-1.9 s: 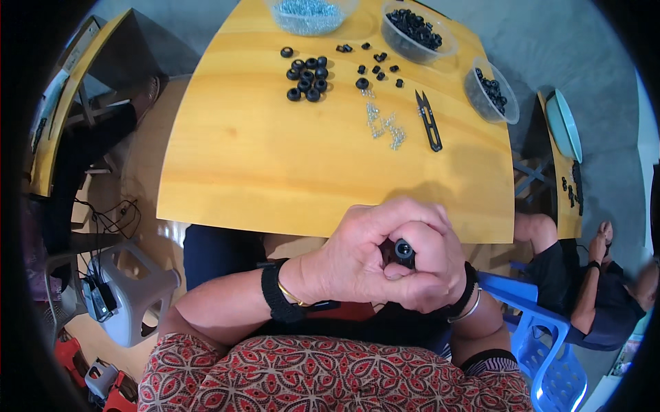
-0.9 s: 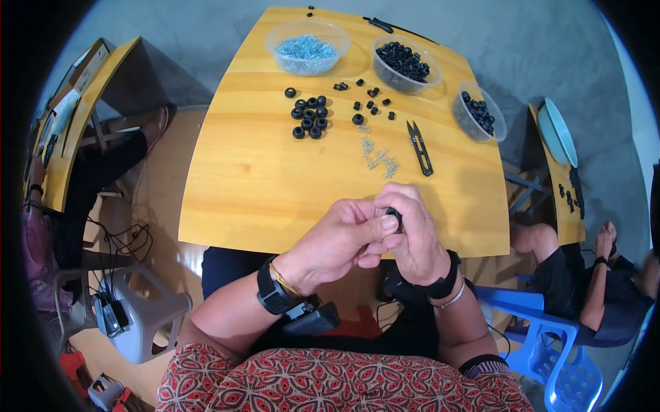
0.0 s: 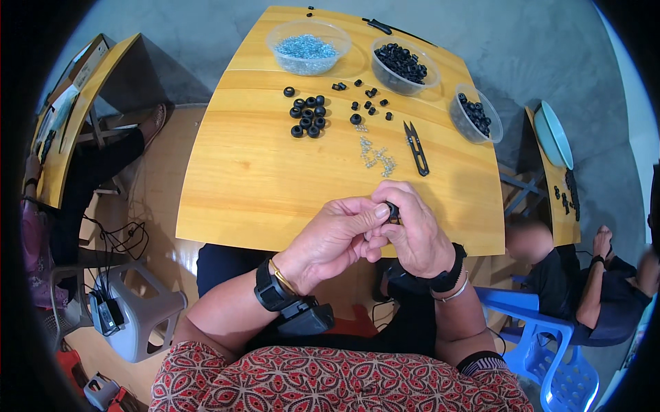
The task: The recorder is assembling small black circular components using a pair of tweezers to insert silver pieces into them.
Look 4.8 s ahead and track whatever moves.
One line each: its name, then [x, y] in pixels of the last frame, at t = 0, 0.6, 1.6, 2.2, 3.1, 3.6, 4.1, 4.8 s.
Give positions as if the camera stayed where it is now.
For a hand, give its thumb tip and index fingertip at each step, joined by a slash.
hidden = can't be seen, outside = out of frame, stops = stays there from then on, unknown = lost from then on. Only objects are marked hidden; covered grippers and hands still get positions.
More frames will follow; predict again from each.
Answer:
black round cap with fitted insert: [392, 211] [388, 217] [397, 226] [395, 237] [392, 216] [394, 214] [395, 218] [402, 215]
left hand: [381, 203]/[391, 215] [386, 211]/[393, 222] [412, 288]/[417, 179] [421, 277]/[418, 214] [392, 210]/[397, 227] [385, 199]/[390, 218] [389, 201]/[389, 222] [410, 254]/[397, 181]
right hand: [381, 227]/[384, 196] [377, 233]/[384, 200] [378, 246]/[387, 216] [376, 256]/[382, 228] [380, 234]/[385, 197] [387, 228]/[387, 200] [387, 229]/[386, 203] [388, 235]/[392, 206]

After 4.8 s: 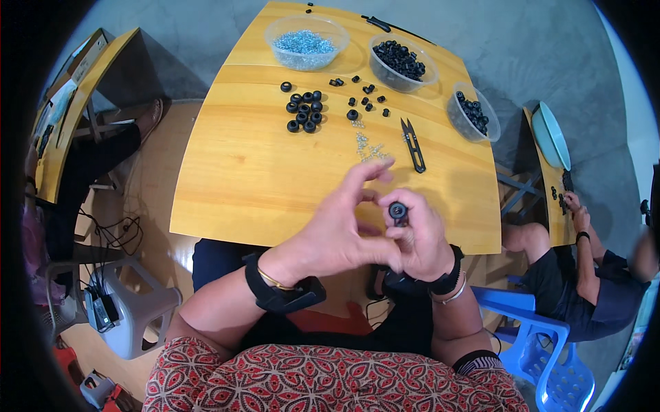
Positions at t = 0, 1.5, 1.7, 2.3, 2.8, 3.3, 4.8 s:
black round cap with fitted insert: [398, 211] [386, 218] [385, 214] [395, 232] [404, 256] [390, 263] [397, 213]
left hand: [406, 250]/[393, 176] [390, 214]/[395, 224] [391, 212]/[397, 224] [408, 308]/[417, 183] [435, 298]/[435, 227] [431, 275]/[428, 237] [388, 209]/[391, 210]
right hand: [383, 231]/[388, 202] [376, 230]/[385, 200] [369, 233]/[381, 198] [372, 255]/[385, 221] [393, 267]/[403, 231] [377, 273]/[388, 252] [407, 215]/[408, 212]

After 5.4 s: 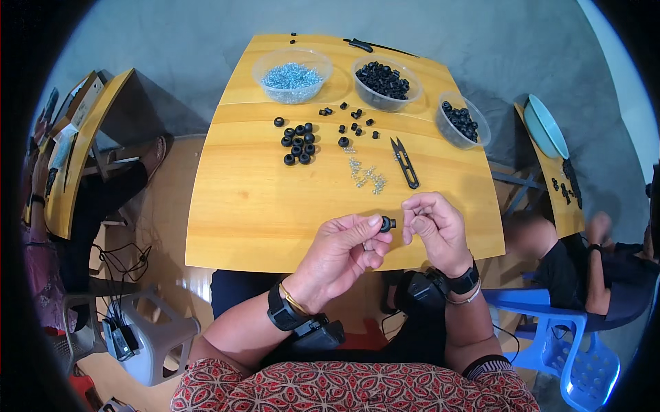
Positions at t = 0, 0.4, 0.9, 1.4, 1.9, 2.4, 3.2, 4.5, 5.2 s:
black round cap with fitted insert: [386, 224] [414, 216] hidden hidden hidden hidden hidden hidden hidden
black round cap: [343, 142] [343, 142] [343, 142] [343, 142] [343, 142] [343, 142] [343, 142] [333, 172] [343, 190]
left hand: [374, 217]/[381, 226] [372, 218]/[383, 227] [363, 213]/[374, 218] [363, 214]/[378, 221] [366, 215]/[379, 221] [366, 217]/[379, 223] [357, 209]/[370, 211] [326, 200]/[315, 186] [335, 231]/[335, 219]
right hand: [411, 221]/[406, 207] [417, 223]/[417, 208] [432, 140]/[434, 136] [374, 128]/[374, 121] [421, 150]/[421, 151] [403, 161]/[404, 155] [397, 175]/[398, 175] [340, 165]/[344, 162] [352, 227]/[350, 218]

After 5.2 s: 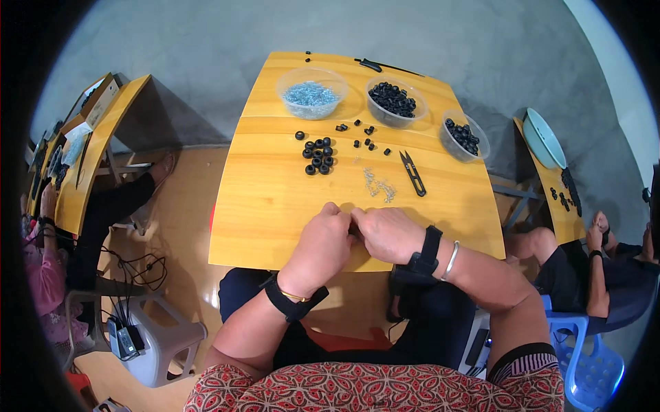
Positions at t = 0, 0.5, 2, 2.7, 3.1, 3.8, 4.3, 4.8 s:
black round cap: [360, 197] [371, 212] [380, 214] [380, 210] [382, 213] [379, 210] [385, 213] [379, 206]
small black cylindrical insert: hidden hidden [393, 206] hidden hidden [421, 200] [415, 208] [383, 193]
small silver spring: hidden [412, 213] [405, 198] [392, 201] [388, 215] [380, 212] [386, 215] hidden
left hand: [350, 235]/[350, 224] [364, 203]/[378, 200] [381, 220]/[385, 206] [372, 207]/[383, 202] [376, 213]/[382, 206] [373, 213]/[385, 205] [376, 214]/[388, 207] [372, 208]/[382, 203]
right hand: [365, 232]/[363, 224] [415, 216]/[414, 216] [412, 199]/[405, 201] [397, 207]/[398, 210] [399, 216]/[402, 214] [430, 192]/[422, 181] [425, 187]/[408, 203] [405, 196]/[391, 194]

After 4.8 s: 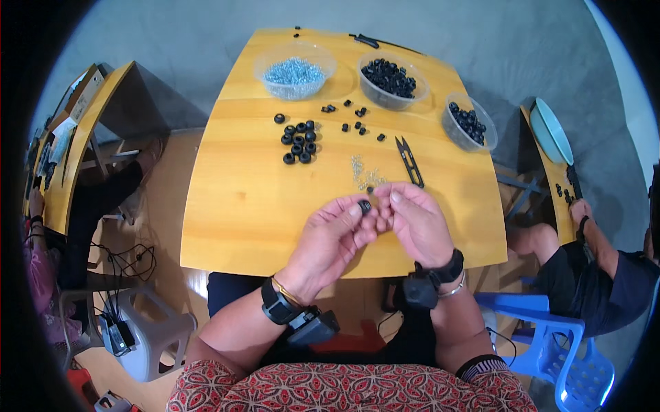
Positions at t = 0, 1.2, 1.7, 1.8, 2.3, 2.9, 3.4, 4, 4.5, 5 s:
black round cap: [364, 207] [346, 199] [360, 211] [359, 211] [360, 211] [364, 216] stops
small black cylindrical insert: [370, 190] [373, 204] [377, 211] [376, 211] [374, 211] [374, 216] [376, 212] [390, 214] stops
small silver spring: hidden [349, 199] [362, 211] [362, 211] [363, 211] [367, 217] [366, 215] [368, 215] [371, 218] [364, 218]
left hand: [356, 208]/[369, 201] [340, 200]/[351, 194] [354, 209]/[364, 204] [352, 212]/[365, 205] [352, 210]/[364, 204] [355, 215]/[368, 208] [356, 214]/[370, 206] [357, 215]/[374, 208] [361, 217]/[378, 210] [356, 218]/[376, 209]
right hand: [396, 194]/[380, 192] [376, 210]/[380, 207] [382, 218]/[384, 209] [384, 219]/[386, 209] [382, 218]/[385, 207] [383, 222]/[382, 210] [379, 218]/[382, 208] [390, 222]/[394, 208] [391, 219]/[387, 209] [395, 219]/[394, 203]

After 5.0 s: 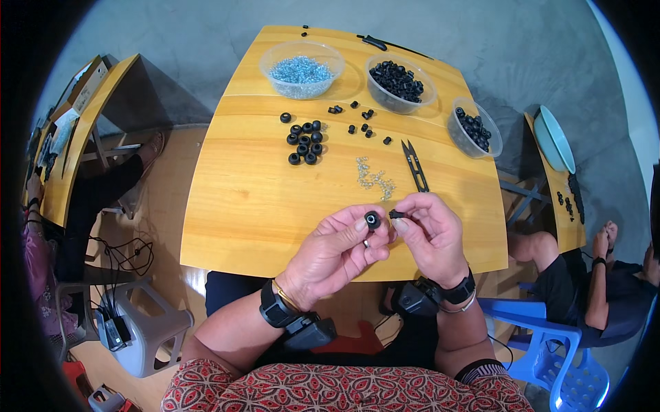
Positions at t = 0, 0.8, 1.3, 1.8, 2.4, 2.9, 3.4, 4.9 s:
left hand: [363, 219]/[383, 211] [369, 218]/[383, 209] [372, 221]/[379, 208] [375, 226]/[380, 213] [378, 226]/[381, 216] [373, 223]/[384, 217] stops
right hand: [401, 221]/[400, 206] [396, 227]/[396, 216] [398, 224]/[397, 217] [397, 228]/[397, 220] [398, 231]/[399, 226] [398, 226]/[399, 224] [397, 223]/[397, 221] [398, 218]/[396, 219]

